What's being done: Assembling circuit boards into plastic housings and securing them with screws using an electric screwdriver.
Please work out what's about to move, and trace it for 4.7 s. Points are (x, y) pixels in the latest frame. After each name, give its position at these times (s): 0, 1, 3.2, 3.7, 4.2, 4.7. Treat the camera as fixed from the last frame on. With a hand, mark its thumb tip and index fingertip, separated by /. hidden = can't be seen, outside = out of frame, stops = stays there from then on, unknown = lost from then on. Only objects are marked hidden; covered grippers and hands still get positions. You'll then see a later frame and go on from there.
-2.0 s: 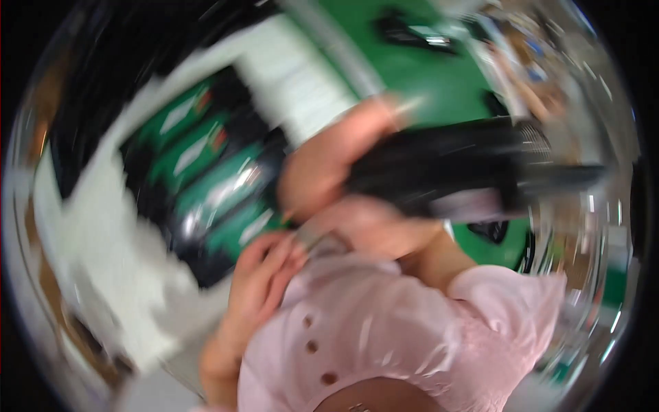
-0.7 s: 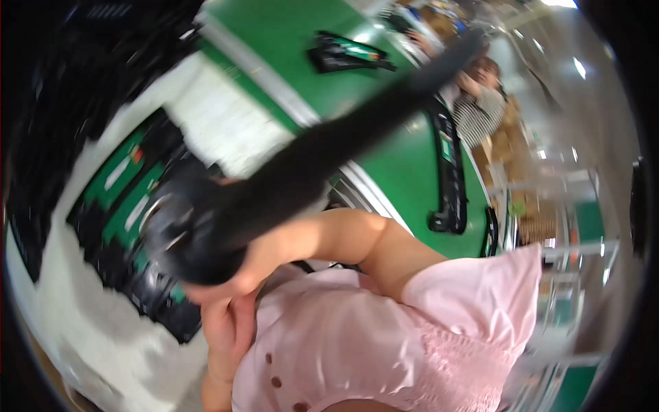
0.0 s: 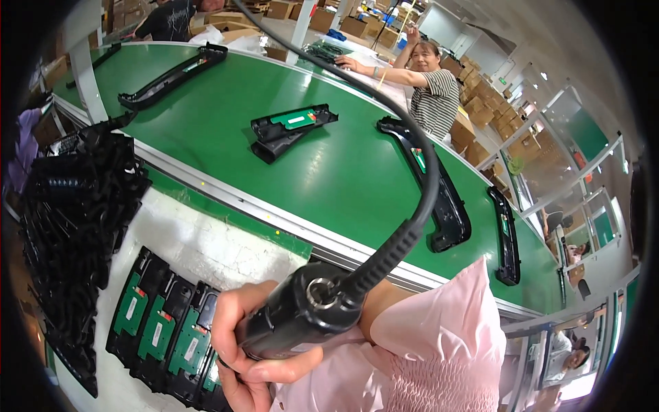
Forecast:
black electric screwdriver: (288, 314) (262, 278) (288, 318) (274, 298) (275, 292) (270, 295)
left hand: (217, 371)/(222, 348) (223, 363)/(229, 356) (232, 356)/(220, 339) (235, 355)/(245, 347) (236, 358)/(237, 348) (231, 362)/(235, 352)
right hand: (262, 380)/(232, 350) (232, 325)/(219, 297) (258, 370)/(231, 342) (250, 342)/(233, 315) (251, 338)/(235, 305) (249, 338)/(234, 315)

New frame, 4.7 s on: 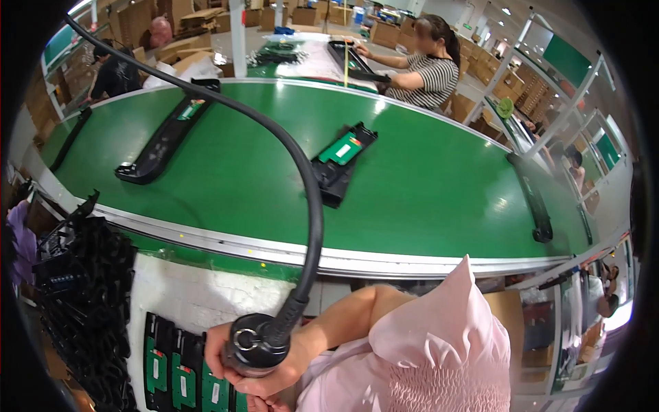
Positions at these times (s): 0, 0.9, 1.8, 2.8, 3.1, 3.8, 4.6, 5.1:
black electric screwdriver: (254, 348) (235, 409) outside outside outside outside outside outside
handful of small black screws: hidden (293, 409) hidden outside outside outside outside outside
left hand: (256, 399)/(257, 389) (295, 402)/(291, 394) (273, 407)/(274, 400) (284, 409)/(292, 402) outside/(278, 405) outside/(271, 400) outside outside
right hand: (244, 389)/(226, 372) outside/(216, 398) outside outside outside outside outside outside

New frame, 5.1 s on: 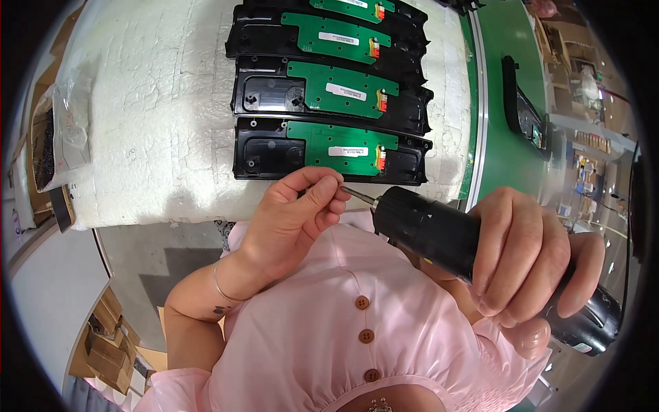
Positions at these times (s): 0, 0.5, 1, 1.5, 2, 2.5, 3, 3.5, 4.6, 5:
black electric screwdriver: (484, 252) (485, 236) (482, 164) (491, 212) (490, 218) (485, 141) (488, 134) (566, 258) (516, 192) (515, 177)
handful of small black screws: (327, 215) (341, 207) (325, 222) (330, 211) (336, 199) (331, 215) hidden hidden hidden hidden
left hand: (324, 178)/(336, 177) (329, 169)/(362, 173) (327, 191)/(343, 201) (323, 176)/(338, 175) (323, 161)/(357, 175) (334, 187)/(362, 191) (329, 190)/(347, 200) (320, 190)/(326, 161) (326, 165)/(343, 169) (327, 156)/(337, 169)
right hand: (511, 344)/(557, 301) (501, 315)/(548, 264) (460, 157)/(477, 107) (519, 271)/(577, 230) (516, 305)/(573, 254) (464, 135)/(475, 71) (445, 134)/(469, 84) (557, 310)/(570, 268) (497, 184)/(550, 126) (512, 188)/(519, 158)

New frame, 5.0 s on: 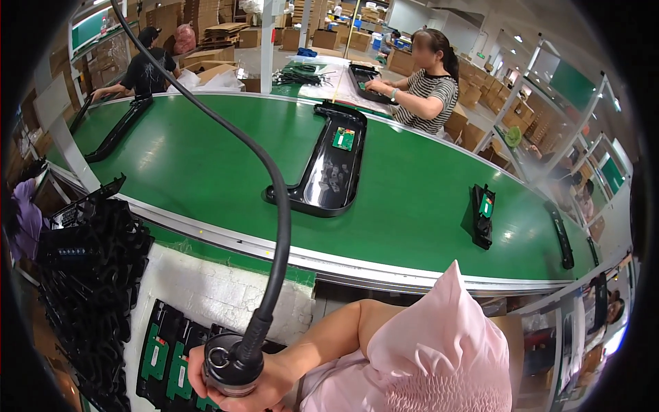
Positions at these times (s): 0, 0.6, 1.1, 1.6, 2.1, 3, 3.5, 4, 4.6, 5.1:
black electric screwdriver: (231, 366) (188, 366) (172, 390) outside outside (158, 309) (206, 270) (172, 319) stops
black housing with green circuit board: (247, 406) (247, 406) (247, 406) (247, 406) (247, 406) (247, 406) (247, 406) (247, 406) (209, 391) (226, 387)
black housing with green circuit board: (185, 369) (185, 369) (185, 369) (185, 369) (185, 369) (185, 369) (185, 369) (185, 369) (185, 369) (165, 374)
left hand: (254, 405)/(262, 402) (239, 401)/(255, 404) (239, 385)/(246, 384) (264, 366)/(261, 358) (184, 404)/(185, 383) (224, 402)/(239, 406) unknown
right hand: (225, 408)/(209, 393) (194, 407)/(182, 393) outside/(171, 411) outside/(176, 410) outside (121, 282)/(114, 274) (208, 256)/(203, 248) (267, 362)/(233, 359) (208, 362)/(191, 360) (176, 360)/(158, 356)

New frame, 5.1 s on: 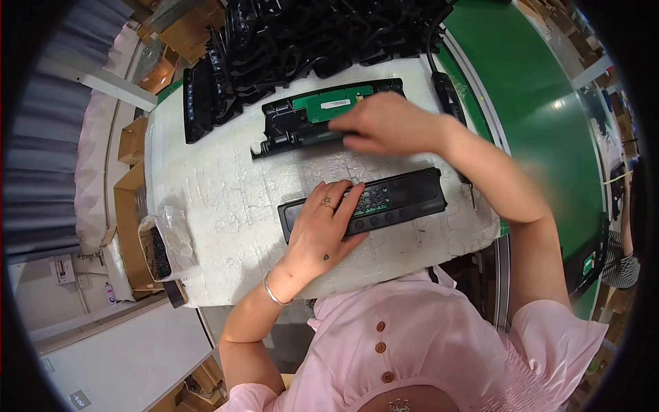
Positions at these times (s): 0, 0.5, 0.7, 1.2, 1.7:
black housing with green circuit board: (366, 206) (349, 215) (349, 215) hidden hidden
black housing with green circuit board: (319, 134) (332, 97) (342, 95) (364, 209) (348, 214)
right hand: (358, 139)/(343, 118) (352, 114)/(332, 71) (364, 118)/(337, 72) (390, 241)/(369, 184) (372, 262)/(350, 198)

